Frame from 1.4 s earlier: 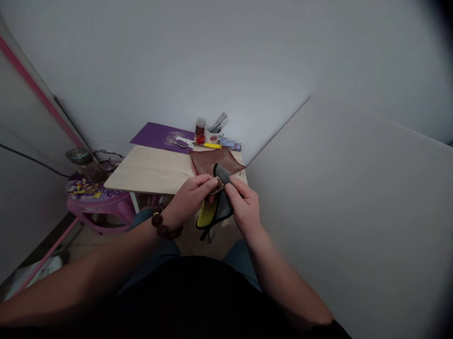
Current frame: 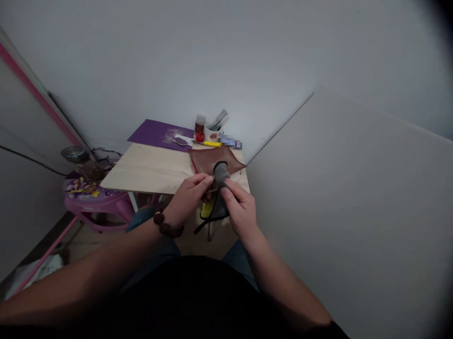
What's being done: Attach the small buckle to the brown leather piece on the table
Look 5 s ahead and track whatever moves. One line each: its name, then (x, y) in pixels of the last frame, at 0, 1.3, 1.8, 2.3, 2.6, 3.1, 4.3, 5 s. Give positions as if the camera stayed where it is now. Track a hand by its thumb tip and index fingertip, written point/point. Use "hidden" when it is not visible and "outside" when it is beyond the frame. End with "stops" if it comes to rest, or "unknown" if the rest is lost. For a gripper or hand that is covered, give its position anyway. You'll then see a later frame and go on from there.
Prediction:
yellow and grey cloth: (216, 199) (211, 201) (209, 204) (209, 209) (209, 213) (199, 227) (209, 211) (205, 211)
small metal buckle: (212, 185) (204, 172) (207, 172) (210, 171) (211, 170) (210, 170) (210, 183) (216, 186)
left hand: (217, 178)/(213, 192) (210, 172)/(209, 174) (216, 171)/(215, 172) (219, 170)/(216, 172) (219, 170)/(216, 173) (218, 167)/(214, 171) (216, 181)/(215, 185) (218, 183)/(218, 189)
right hand: (222, 189)/(215, 185) (223, 188)/(216, 184) (216, 189)/(212, 190) (213, 191)/(209, 193) (209, 191)/(205, 193) (209, 196)/(210, 203) (207, 202)/(201, 202) (215, 191)/(218, 189)

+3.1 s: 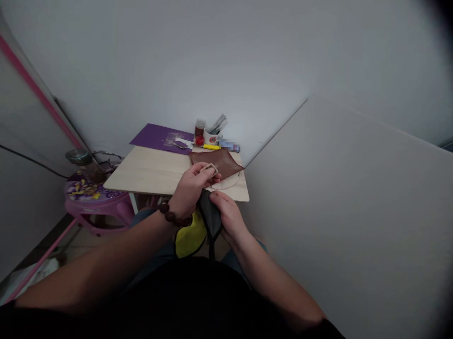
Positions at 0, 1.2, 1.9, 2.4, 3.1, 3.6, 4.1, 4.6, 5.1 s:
yellow and grey cloth: (200, 224) (210, 209) (205, 209) (207, 211) (206, 210) (205, 204) (207, 202) (226, 187) (227, 208)
small metal buckle: (210, 170) (210, 183) (216, 185) (217, 186) (219, 188) (217, 195) (214, 200) hidden hidden
left hand: (218, 168)/(214, 171) (216, 181)/(215, 184) (218, 182)/(218, 189) (219, 185)/(221, 190) (218, 185)/(220, 189) (213, 182)/(216, 183) (212, 184)/(220, 184) (225, 203)/(237, 202) (226, 199)/(233, 190)
right hand: (209, 195)/(210, 201) (208, 201)/(202, 201) (215, 190)/(218, 188) (216, 189)/(219, 194) (219, 189)/(220, 191) (219, 191)/(219, 195) (212, 196)/(215, 201) (216, 202)/(215, 195) (227, 189)/(220, 190)

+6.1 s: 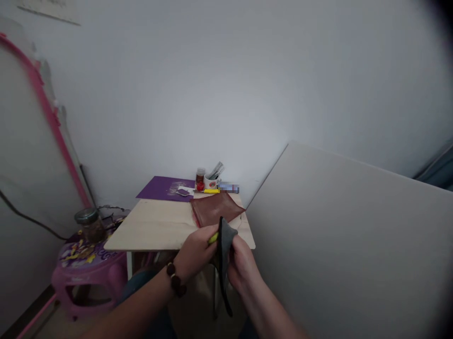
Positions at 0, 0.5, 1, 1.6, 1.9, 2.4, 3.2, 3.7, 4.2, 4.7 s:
yellow and grey cloth: (222, 249) (224, 244) (219, 234) (191, 226) (190, 227) (193, 226) (195, 227) (195, 226) (198, 229) (198, 230)
small metal buckle: hidden hidden (227, 229) (242, 220) (242, 222) (244, 224) (242, 226) (242, 226) (245, 227) (246, 228)
left hand: (222, 239)/(228, 232) (219, 237)/(228, 227) (212, 222)/(218, 219) (188, 208)/(188, 208) (186, 211)/(186, 213) (186, 212)/(187, 214) (188, 212)/(189, 213) (189, 213)/(190, 214) (191, 214)/(192, 217) (191, 216)/(193, 218)
right hand: (225, 233)/(222, 236) (226, 232)/(224, 234) (226, 224)/(223, 225) (243, 221)/(239, 220) (242, 224)/(239, 222) (242, 223)/(239, 224) (243, 223)/(240, 226) (243, 224)/(240, 227) stops

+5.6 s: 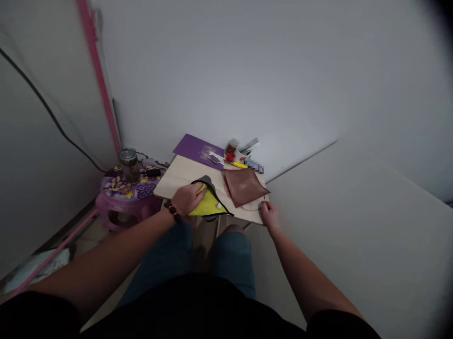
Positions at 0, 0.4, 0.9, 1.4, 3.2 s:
yellow and grey cloth: (208, 201) (208, 195) (229, 168) (226, 183) (217, 171)
small metal buckle: (263, 204) (259, 204) (267, 196) hidden hidden
left hand: (205, 190)/(202, 191) (202, 185)/(199, 187) (232, 158)/(229, 158) (229, 159)/(234, 169) (220, 149)/(226, 157)
right hand: (263, 203)/(259, 204) (263, 202)/(258, 202) (269, 199)/(264, 196) (252, 182)/(247, 180) (229, 163)/(227, 162)

